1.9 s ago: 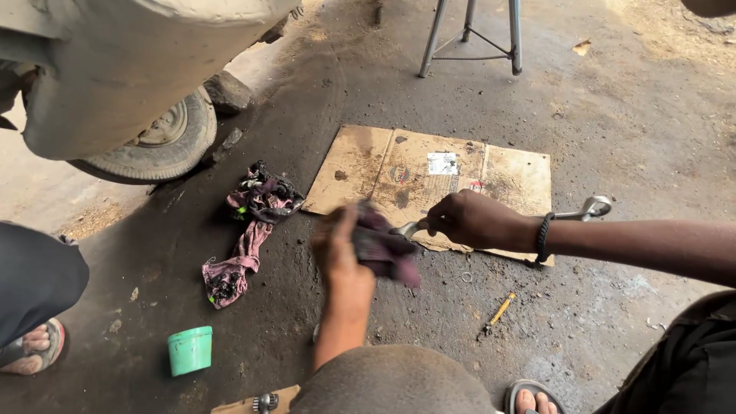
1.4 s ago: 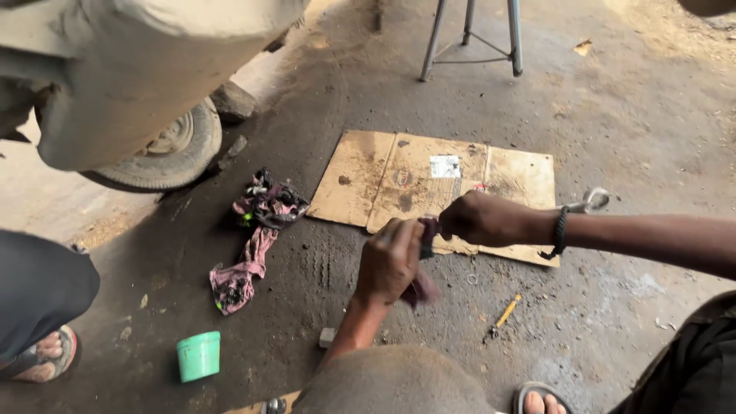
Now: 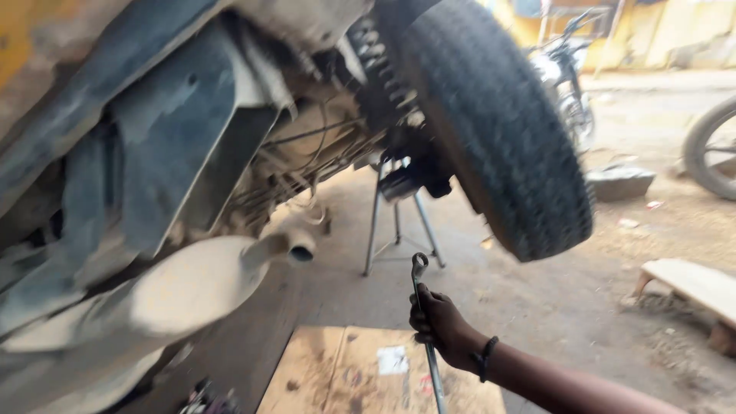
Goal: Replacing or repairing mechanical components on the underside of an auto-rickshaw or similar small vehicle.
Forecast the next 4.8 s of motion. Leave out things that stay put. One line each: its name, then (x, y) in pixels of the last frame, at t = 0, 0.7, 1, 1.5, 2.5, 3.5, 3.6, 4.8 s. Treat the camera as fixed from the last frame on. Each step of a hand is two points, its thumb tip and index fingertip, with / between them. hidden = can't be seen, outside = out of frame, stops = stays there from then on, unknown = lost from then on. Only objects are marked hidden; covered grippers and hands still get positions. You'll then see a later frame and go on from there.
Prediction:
metal ring spanner: (428, 339) (419, 281) (423, 274) (446, 260) (453, 265) (427, 250) stops
left hand: (362, 362)/(354, 350) (419, 294)/(434, 290) (429, 286)/(431, 285) (442, 267)/(448, 258) (436, 216)/(443, 217) (361, 135)/(378, 124) (361, 128)/(385, 120) (361, 173)/(364, 168)
right hand: (419, 293)/(417, 312) (418, 226)/(406, 224) (420, 218)/(415, 214) (457, 257)/(435, 259) (468, 273)/(455, 278) (431, 237)/(419, 231) (430, 234)/(414, 228) (427, 235)/(411, 227)

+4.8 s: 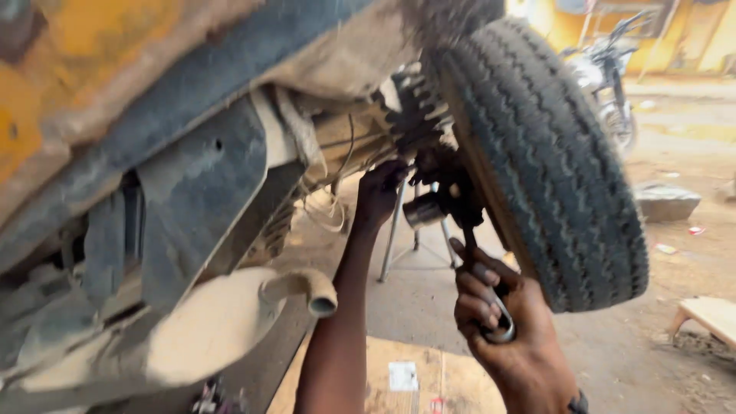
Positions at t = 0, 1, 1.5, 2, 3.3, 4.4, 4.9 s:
metal ring spanner: (481, 279) (486, 275) (500, 276) (484, 287) (474, 280) (510, 321) (510, 318)
steel bolt: (405, 170) (403, 171) (382, 285) hidden hidden outside outside
left hand: (398, 171)/(402, 166) (400, 182)/(403, 174) (371, 276)/(370, 275) unknown
right hand: (481, 261)/(464, 250) (487, 257)/(464, 249) (499, 252)/(480, 248) (481, 274)/(481, 277) (468, 256)/(460, 255) (509, 316)/(478, 294) (518, 310)/(496, 304)

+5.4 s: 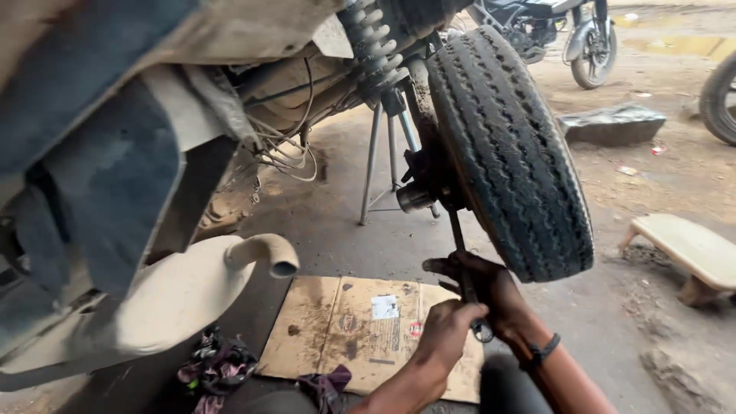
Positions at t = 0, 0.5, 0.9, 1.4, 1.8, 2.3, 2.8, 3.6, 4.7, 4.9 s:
metal ring spanner: (463, 265) (470, 275) (471, 276) (493, 273) (465, 235) hidden hidden hidden (419, 249) (419, 249)
drive shaft with rubber boots: hidden hidden hidden hidden hidden outside outside outside (246, 205) (260, 196)
left hand: (467, 299)/(472, 323) (484, 306)/(482, 286) (490, 318)/(494, 299) (489, 319)/(478, 310) outside outside outside outside (178, 241)/(183, 235) (198, 225)/(196, 216)
right hand: (465, 254)/(450, 262) (464, 274)/(450, 279) (472, 282)/(457, 290) (475, 281)/(475, 287) (445, 309)/(467, 292) outside outside outside (316, 139)/(318, 153) (330, 140)/(325, 155)

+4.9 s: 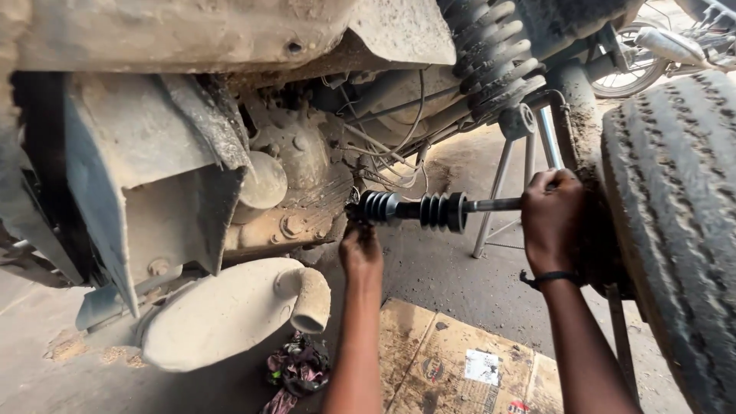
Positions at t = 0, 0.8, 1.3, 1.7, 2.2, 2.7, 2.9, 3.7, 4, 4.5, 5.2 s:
drive shaft with rubber boots: (423, 210) (431, 198) (444, 201) (455, 197) (453, 199) (452, 201) (452, 203) (436, 195) (425, 192) (424, 194) (423, 201)
left hand: (354, 223)/(354, 213) (361, 188)/(366, 202) (366, 203)/(371, 196) (373, 186)/(375, 179) (366, 188)/(373, 183) (364, 191)/(371, 189) (371, 195)/(373, 192) (362, 201)/(365, 190) stops
right hand: (543, 171)/(529, 188) (555, 167)/(544, 187) (565, 154)/(555, 171) (579, 173)/(565, 185) (575, 170)/(560, 184) (578, 174)/(561, 187) (576, 174)/(562, 186) (543, 154)/(533, 175) (524, 146)/(519, 152) (530, 156)/(523, 170) (521, 154)/(513, 175)

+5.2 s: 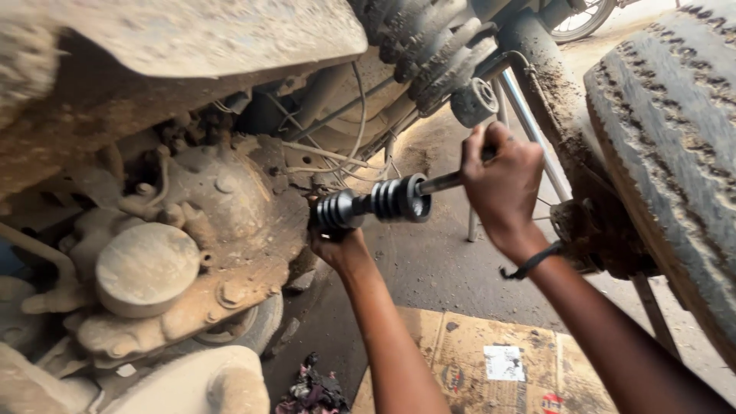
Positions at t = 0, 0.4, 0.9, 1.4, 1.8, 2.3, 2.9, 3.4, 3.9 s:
drive shaft with rubber boots: (382, 201) (380, 196) (378, 197) (382, 201) (390, 191) (398, 192) (402, 213) (407, 232) (406, 236)
left hand: (313, 213)/(314, 205) (325, 218)/(323, 217) (316, 227)/(328, 211) (319, 223)/(332, 206) (330, 218)/(334, 207) (329, 226)/(342, 213) (454, 257)/(461, 255) (508, 270)/(506, 263) (510, 272)/(511, 270)
right hand: (474, 125)/(471, 153) (473, 123)/(470, 141) (468, 134)/(472, 161) (472, 140)/(472, 164) (460, 130)/(463, 146) (468, 145)/(465, 161) (479, 176)/(477, 193) (520, 210)/(477, 222) (506, 254)/(514, 237)

